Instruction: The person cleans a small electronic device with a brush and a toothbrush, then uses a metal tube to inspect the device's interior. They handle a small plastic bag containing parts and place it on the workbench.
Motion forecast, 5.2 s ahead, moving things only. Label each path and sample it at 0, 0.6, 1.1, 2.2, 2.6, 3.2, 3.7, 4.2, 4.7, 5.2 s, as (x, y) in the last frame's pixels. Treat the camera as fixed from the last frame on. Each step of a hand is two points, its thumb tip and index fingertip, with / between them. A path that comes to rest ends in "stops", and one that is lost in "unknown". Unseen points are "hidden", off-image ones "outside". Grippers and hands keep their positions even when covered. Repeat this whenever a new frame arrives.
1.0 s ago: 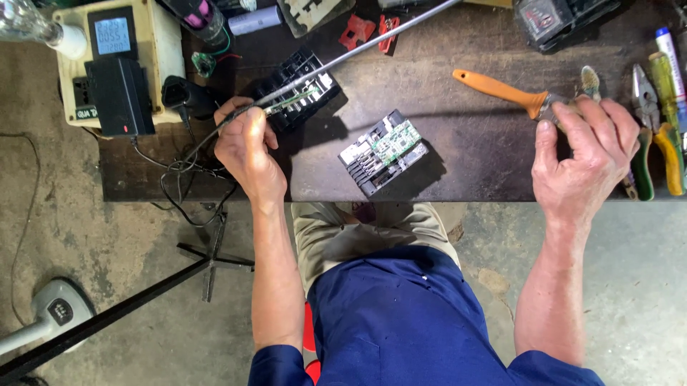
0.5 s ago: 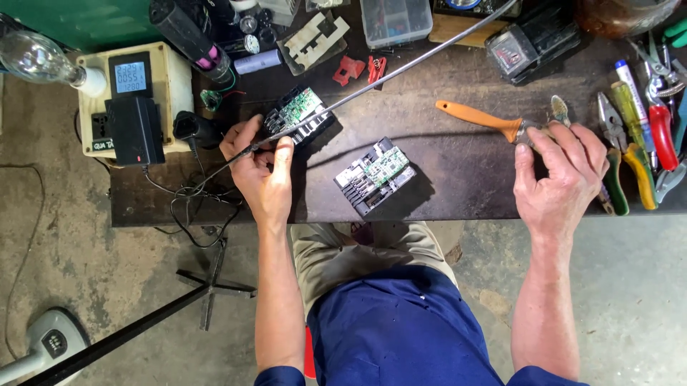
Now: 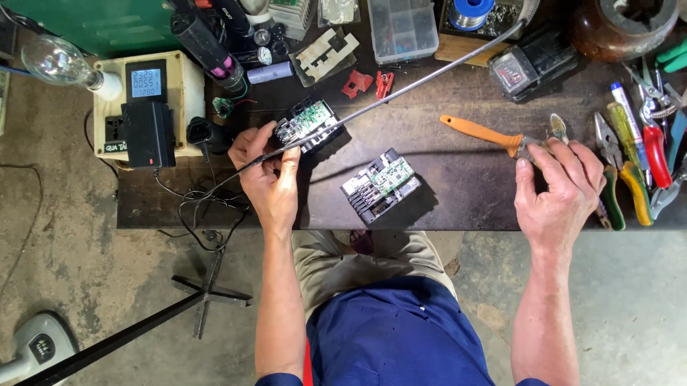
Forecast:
small clear zip bag of parts: (338, 10) (338, 10) outside (304, 173) (305, 212) (317, 221) (314, 225) (341, 252) (363, 284) (364, 287)
left hand: (294, 145)/(275, 124) (301, 166)/(265, 149) outside (310, 196)/(303, 200) (308, 237)/(298, 239) (315, 243)/(308, 241) (314, 246)/(307, 247) (338, 281)/(333, 267) (360, 300)/(359, 291) (352, 297)/(355, 291)
right hand: (524, 155)/(532, 147) (522, 156)/(532, 147) (527, 152)/(534, 145) (525, 155)/(532, 148) (525, 163)/(529, 150) (527, 161)/(531, 150) (525, 162)/(531, 149) (529, 195)/(534, 186) (375, 298)/(375, 273) (380, 295)/(375, 276)

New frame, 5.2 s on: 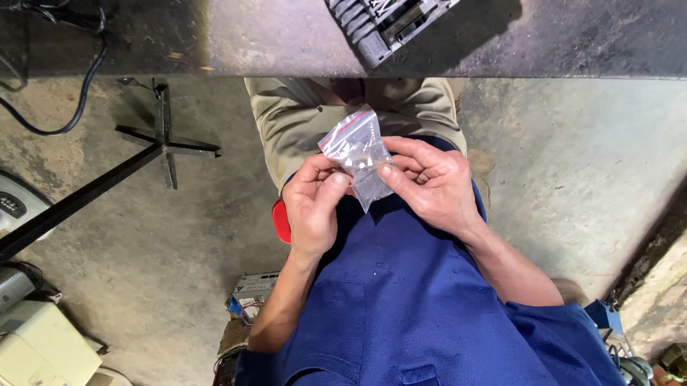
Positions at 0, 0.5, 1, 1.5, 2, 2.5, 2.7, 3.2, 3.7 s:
open grey and black battery pack with green circuit board: (386, 21) (386, 21) (386, 21) (386, 21) (386, 21) (386, 21) (386, 21) (386, 21) outside
left hand: (343, 172)/(347, 162) (344, 172)/(344, 168) (348, 176)/(340, 180) (379, 185)/(358, 158) unknown
right hand: (384, 170)/(378, 142) (379, 181)/(367, 149) (364, 197)/(369, 139) (377, 181)/(379, 144) outside outside outside outside (623, 30)/(624, 19)

